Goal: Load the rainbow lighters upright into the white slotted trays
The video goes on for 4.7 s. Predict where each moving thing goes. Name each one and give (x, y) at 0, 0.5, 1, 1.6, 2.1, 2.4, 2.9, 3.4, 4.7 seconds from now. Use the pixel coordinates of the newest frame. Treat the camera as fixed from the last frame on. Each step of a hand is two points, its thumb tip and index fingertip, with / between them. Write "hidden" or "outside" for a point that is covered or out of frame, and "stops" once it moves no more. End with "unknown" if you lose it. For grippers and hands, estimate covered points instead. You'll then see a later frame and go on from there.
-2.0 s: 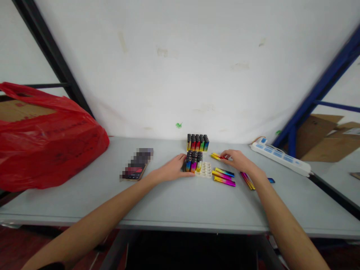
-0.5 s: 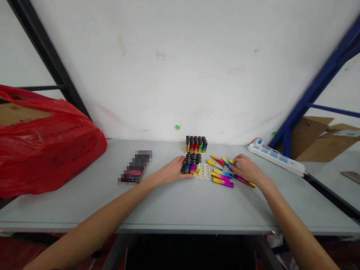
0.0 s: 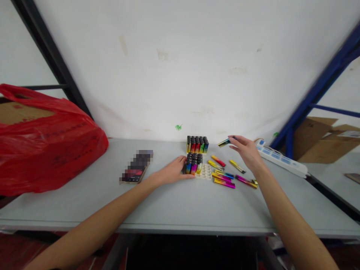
blue and gold lighter: (226, 142) (219, 152) (216, 158) (207, 166) (200, 168) (199, 170) stops
silver and gold lighter: (237, 167) (237, 167) (237, 167) (237, 167) (237, 167) (237, 167) (236, 165) (224, 153) hidden
right hand: (229, 138)/(228, 138) (212, 148)/(214, 156) (208, 154)/(216, 163) (204, 160)/(213, 169) (199, 168)/(207, 173) (201, 165)/(208, 170) (234, 167)/(238, 168) (223, 147)/(223, 152) unknown

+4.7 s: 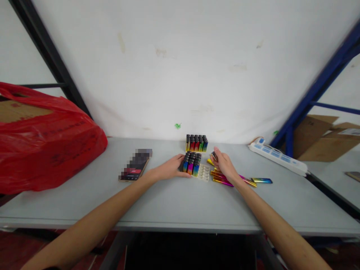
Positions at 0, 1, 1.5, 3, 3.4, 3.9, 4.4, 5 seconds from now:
magenta and gold lighter: (247, 181) (247, 181) hidden (226, 155) (215, 151) (217, 156) (209, 161) (204, 160)

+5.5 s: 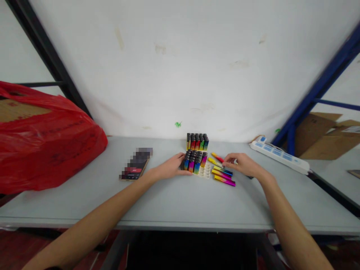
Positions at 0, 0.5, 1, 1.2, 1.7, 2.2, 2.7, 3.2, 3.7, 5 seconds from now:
magenta and gold lighter: (222, 175) (220, 174) (219, 153) (219, 150) (215, 154) (215, 156) (209, 162) (203, 163) stops
blue and gold lighter: (244, 171) (244, 171) (244, 171) (244, 171) (244, 171) (244, 171) (244, 171) (244, 171) (244, 171) (217, 150)
right hand: (222, 164)/(224, 166) (222, 175)/(223, 175) (221, 153)/(223, 154) (220, 143)/(220, 149) (207, 148)/(216, 160) (206, 151)/(215, 162) (206, 157)/(213, 165) (202, 164)/(209, 168) (235, 152)/(233, 153) (212, 146)/(213, 157)

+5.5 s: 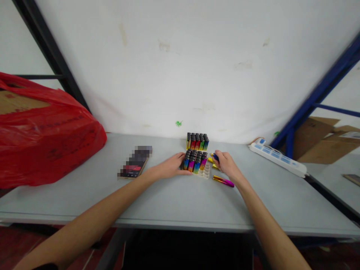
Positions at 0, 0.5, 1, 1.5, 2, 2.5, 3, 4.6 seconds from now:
blue and gold lighter: (215, 157) (211, 162) (203, 163) stops
magenta and gold lighter: (223, 181) (223, 181) (223, 181) (224, 181) (224, 170) (219, 153) (218, 153) (204, 168)
right hand: (211, 148)/(217, 163) (206, 160)/(209, 164) (205, 165)/(208, 167) (215, 179)/(218, 178) (222, 171)/(225, 170) (217, 144)/(216, 150) (209, 149)/(219, 161) (204, 169)/(205, 170)

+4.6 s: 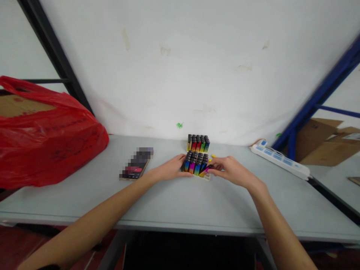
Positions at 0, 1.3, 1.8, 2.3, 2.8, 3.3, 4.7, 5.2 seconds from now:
red and gold lighter: hidden (219, 160) (227, 153) (221, 150) (225, 154) (214, 160) (208, 163) (208, 162)
silver and gold lighter: (216, 164) (216, 164) (216, 164) (216, 164) (216, 164) hidden (220, 161) (230, 152)
right hand: (205, 171)/(206, 172) (225, 163)/(225, 162) (227, 143)/(226, 143) (216, 147)/(217, 152) (218, 152)/(225, 161) (210, 155)/(216, 164) (221, 163)/(221, 163) (227, 143)/(227, 149)

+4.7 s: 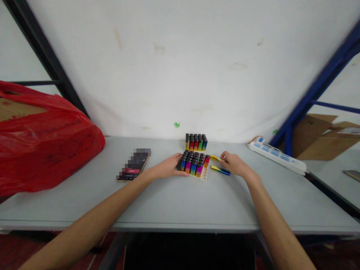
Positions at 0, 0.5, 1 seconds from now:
silver and gold lighter: (218, 159) (226, 150) (218, 151)
right hand: (220, 161)/(220, 161) (224, 141)/(224, 147) (211, 149)/(224, 159)

